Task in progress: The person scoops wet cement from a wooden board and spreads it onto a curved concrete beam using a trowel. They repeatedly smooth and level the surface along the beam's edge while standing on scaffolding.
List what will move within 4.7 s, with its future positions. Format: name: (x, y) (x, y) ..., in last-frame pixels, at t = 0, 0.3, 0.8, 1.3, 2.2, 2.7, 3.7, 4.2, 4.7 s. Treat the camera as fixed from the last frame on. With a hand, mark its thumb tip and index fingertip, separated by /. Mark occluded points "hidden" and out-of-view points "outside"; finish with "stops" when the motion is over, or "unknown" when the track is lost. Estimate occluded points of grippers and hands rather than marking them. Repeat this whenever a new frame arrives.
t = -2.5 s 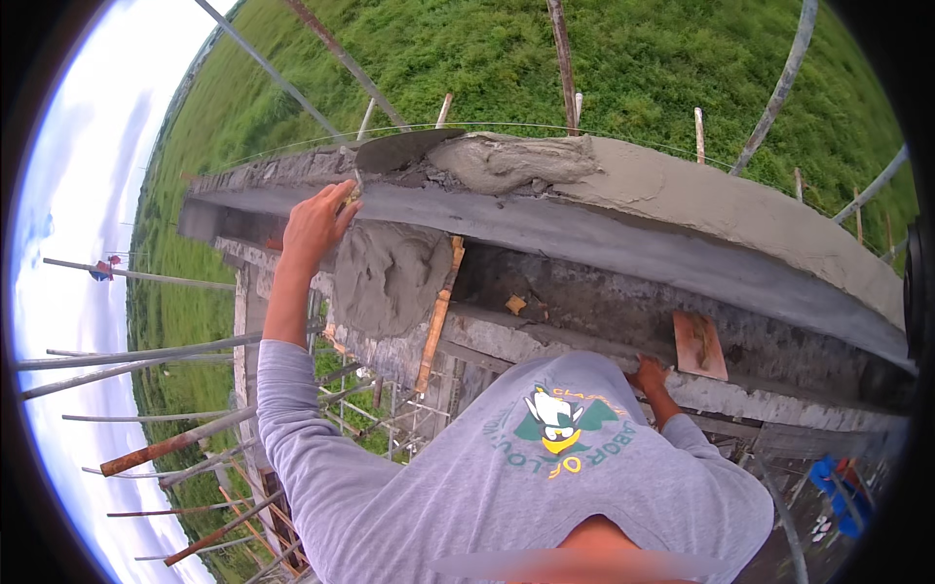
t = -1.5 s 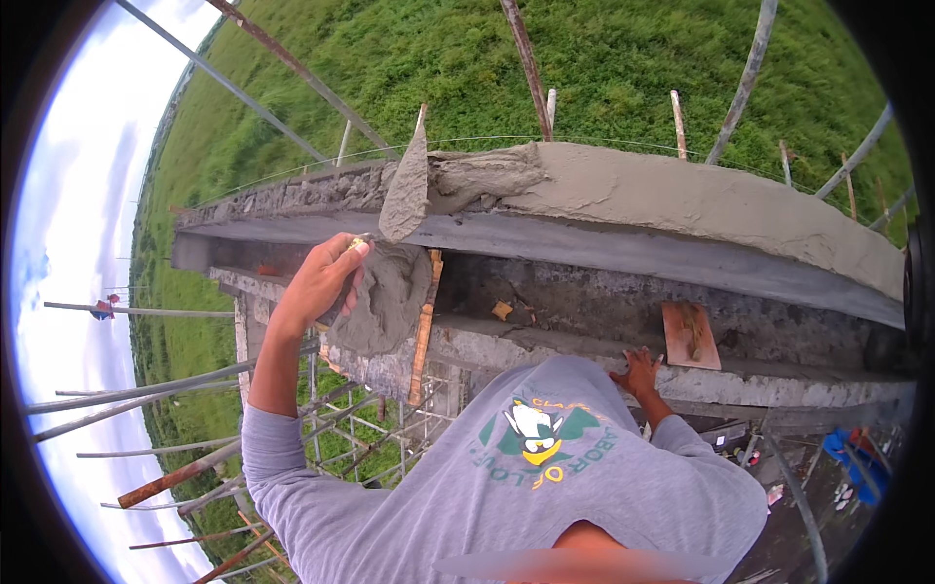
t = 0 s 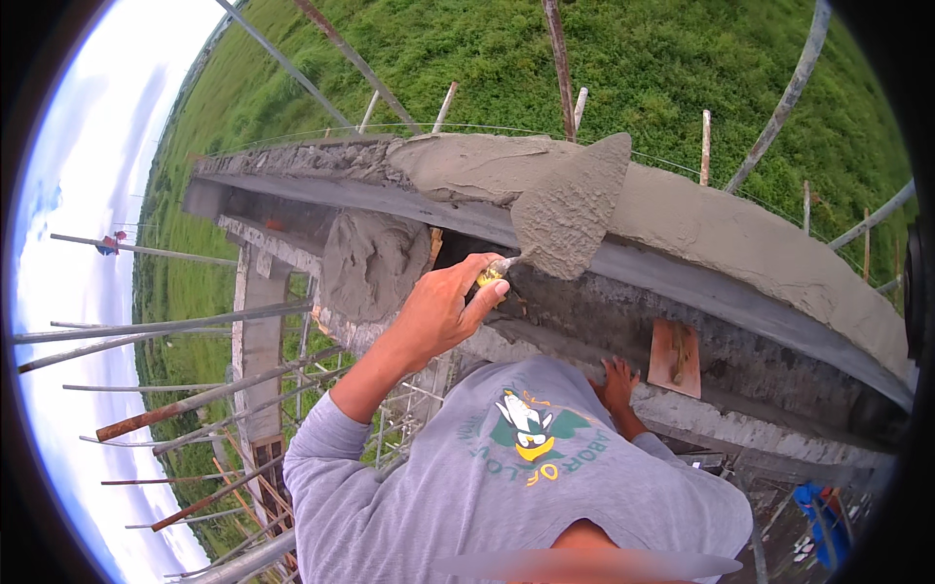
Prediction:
pointed metal trowel with yellow and black handle: (567, 212) (446, 235) (640, 270) (599, 243) (389, 204) (503, 182) (372, 190) (369, 244) (317, 280)
left hand: (503, 287)/(497, 260) (465, 279)/(470, 283) (586, 306)/(577, 287) (563, 284)/(555, 269) (399, 248)/(395, 243) (449, 214)/(425, 209) (341, 222)/(327, 225) (365, 295)/(376, 296) (336, 308)/(341, 310)

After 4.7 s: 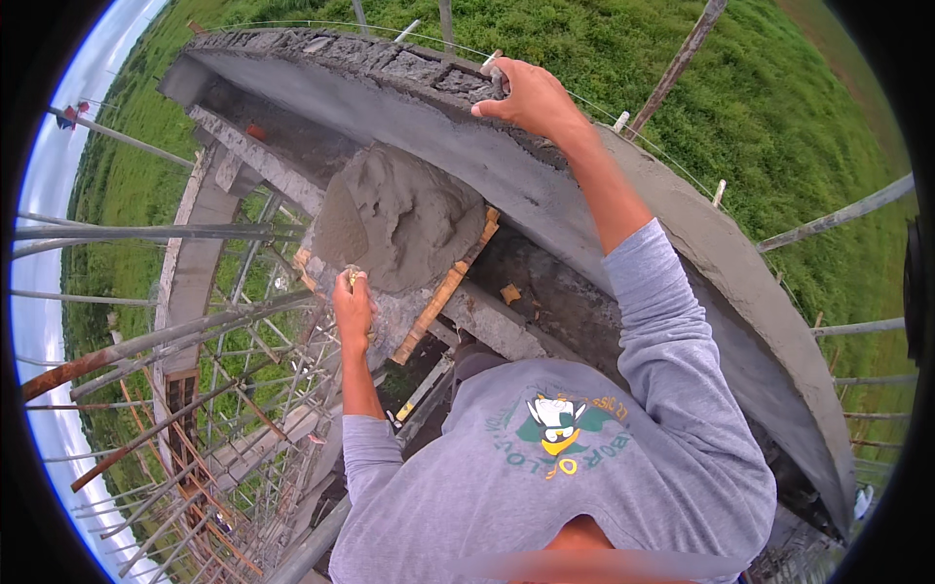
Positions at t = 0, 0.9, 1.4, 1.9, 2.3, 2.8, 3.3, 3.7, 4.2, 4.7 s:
pointed metal trowel with yellow and black handle: (342, 228) (344, 210) (364, 152) (388, 149) (437, 112) (431, 106) (481, 84) (379, 154) (365, 227) (397, 220)
left hand: (362, 273)/(363, 274) (379, 260)/(379, 264) (392, 191)/(420, 183) (431, 170)/(461, 164) (464, 150)/(493, 155) (461, 152)/(485, 160) (467, 144)/(473, 150) (419, 181)/(449, 173) (369, 261)/(359, 270) (384, 242)/(372, 241)
right hand: (477, 99)/(493, 67) (505, 94)/(509, 77) (499, 70)/(511, 72) (500, 72)/(521, 86) (499, 72)/(525, 87) (499, 71)/(526, 88) (497, 68)/(522, 85) (498, 70)/(520, 82) (503, 64)/(491, 64) (512, 67)/(500, 66)

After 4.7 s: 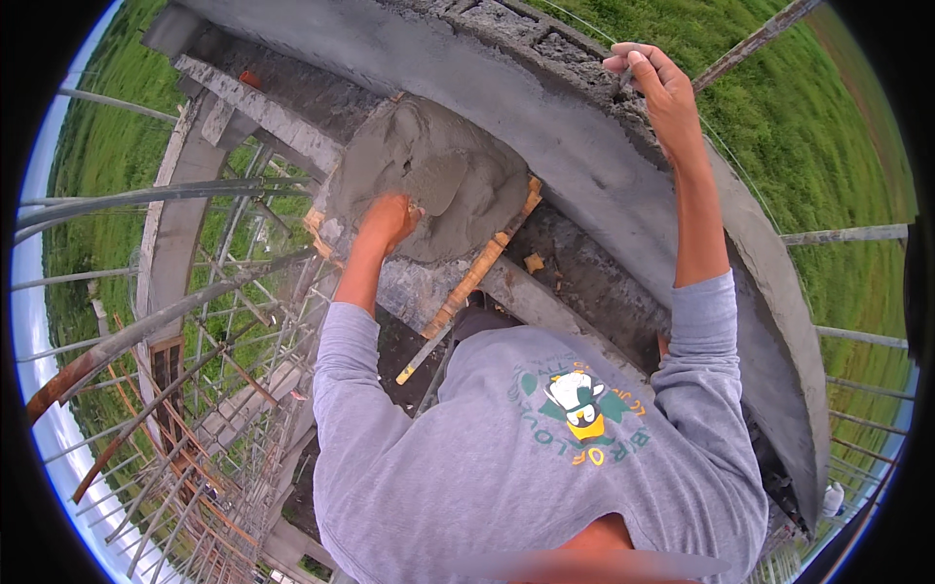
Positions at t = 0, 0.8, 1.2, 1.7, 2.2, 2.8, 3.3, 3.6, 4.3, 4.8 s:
pointed metal trowel with yellow and black handle: (435, 184) (401, 252) (417, 178) (389, 151) (429, 176) (406, 145) (608, 26) (659, 97) (705, 116) (674, 146)
left hand: (420, 207)/(403, 205) (411, 276)/(414, 283) (408, 230)/(394, 226) (393, 193)/(382, 190) (433, 196)/(430, 214) (360, 189)/(343, 206) (538, 12)/(504, 17) (595, 55)/(590, 28) (634, 89)/(656, 66) (611, 173)/(602, 145)
right hand: (633, 53)/(612, 45) (643, 60)/(619, 49) (624, 52)/(603, 46) (637, 57)/(616, 51) (635, 57)/(617, 49) (593, 195)/(594, 180) (555, 295)/(557, 289) (567, 309)/(569, 308) (583, 297)/(583, 290) (582, 335)/(601, 326)

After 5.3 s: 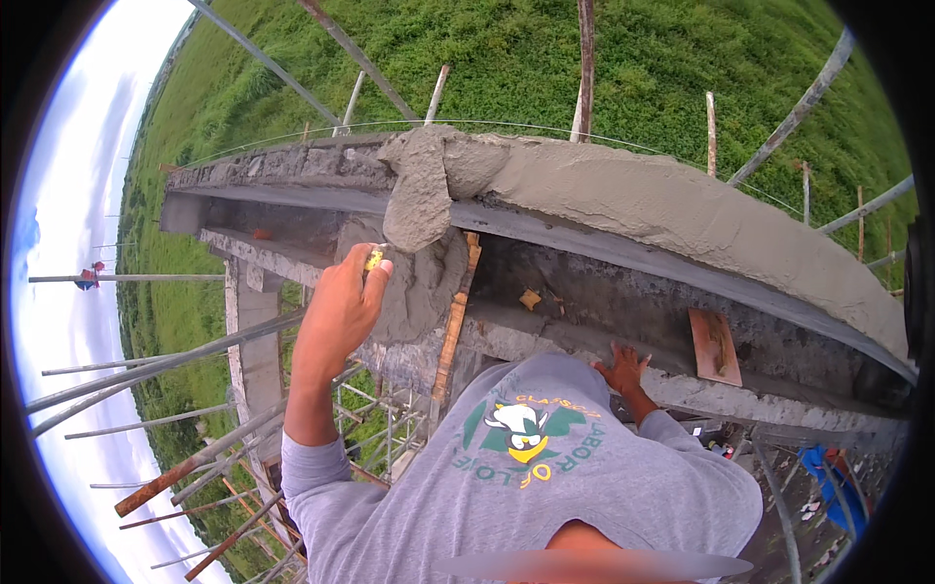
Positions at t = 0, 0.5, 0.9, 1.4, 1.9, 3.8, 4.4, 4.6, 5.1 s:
pointed metal trowel with yellow and black handle: (419, 197) (451, 201) (600, 228) (459, 214) (587, 259) (495, 211) (435, 195) (503, 205) (684, 269)
left hand: (384, 262)/(375, 252) (422, 269)/(406, 258) (542, 307)/(528, 269) (486, 268)/(486, 267) (554, 299)/(543, 283) (457, 251)/(453, 247) (430, 231)/(447, 246) (491, 242)/(507, 260) (636, 286)/(630, 287)
right hand: (591, 367)/(615, 344) (590, 366)/(609, 346) (590, 365)/(609, 345) (596, 365)/(616, 345) (601, 362)/(623, 342) (613, 345)/(634, 336) (619, 346)/(642, 340) (619, 349)/(643, 343) (614, 375)/(631, 368)

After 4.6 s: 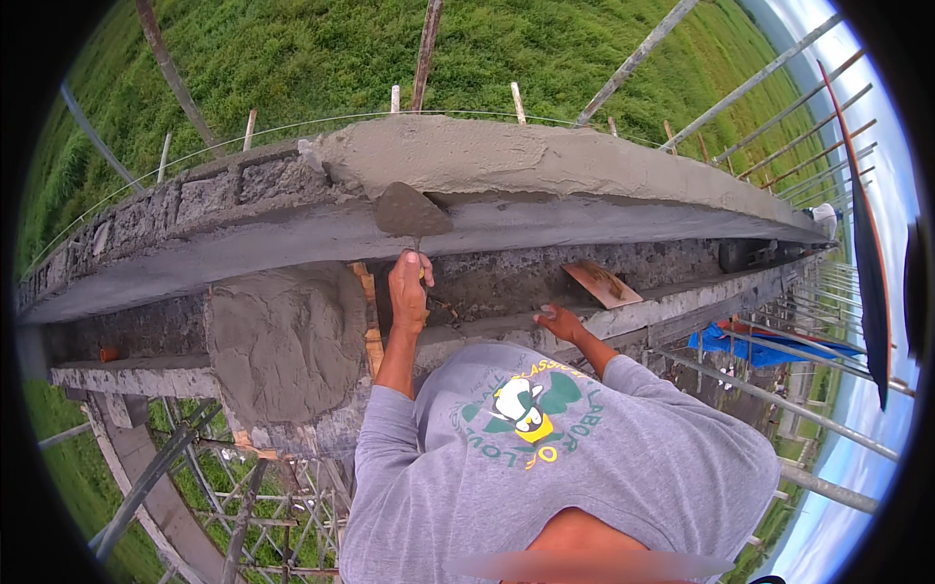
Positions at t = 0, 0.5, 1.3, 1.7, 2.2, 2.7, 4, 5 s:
pointed metal trowel with yellow and black handle: (411, 213) (586, 221) (227, 361) (251, 331) (265, 399) (263, 309) (292, 149) (263, 131)
left hand: (411, 254)/(426, 269) (553, 249)/(542, 254) (261, 388)/(254, 396) (279, 349)/(275, 356) (286, 407)/(296, 413) (284, 313)/(296, 310) (210, 192)/(210, 158) (198, 219)/(194, 181)
right hand: (532, 319)/(545, 307) (544, 341)/(549, 330) (297, 153)/(309, 131) (308, 134)/(329, 123) (313, 133)/(332, 123) (311, 141)/(330, 130) (488, 329)/(493, 322) (482, 328)/(486, 320)

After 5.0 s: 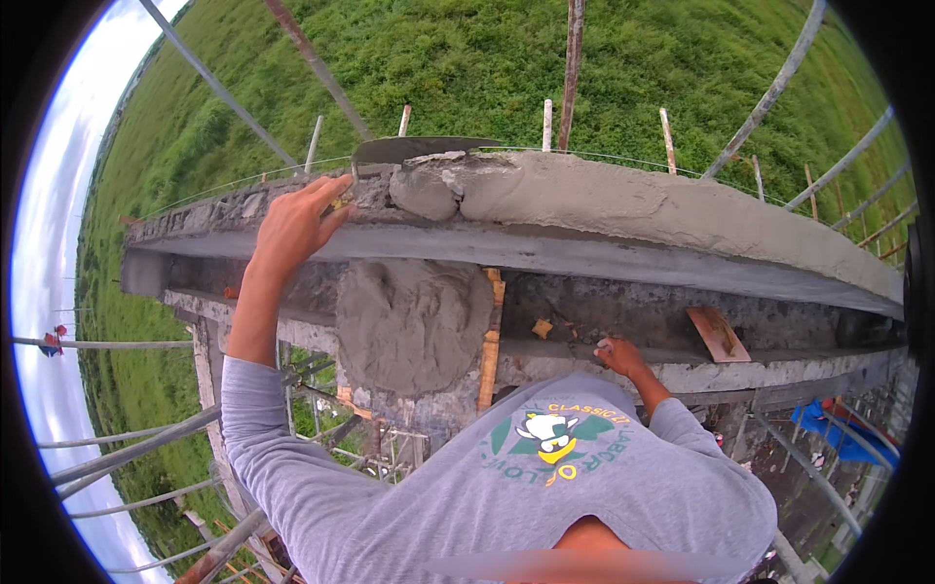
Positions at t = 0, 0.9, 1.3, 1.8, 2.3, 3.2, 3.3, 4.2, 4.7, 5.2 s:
pointed metal trowel with yellow and black handle: (413, 149) (490, 223) (493, 214) (579, 220) (600, 221) (407, 194) (408, 190) (384, 203) (376, 216) (454, 241)
left hand: (350, 213)/(349, 181) (478, 299)/(472, 309) (476, 276)/(473, 287) (559, 284)/(548, 298) (588, 294)/(572, 298) (359, 248)/(336, 235) (356, 237)/(335, 223) (350, 253)/(337, 258) (336, 270)/(335, 282) (479, 291)/(489, 287)

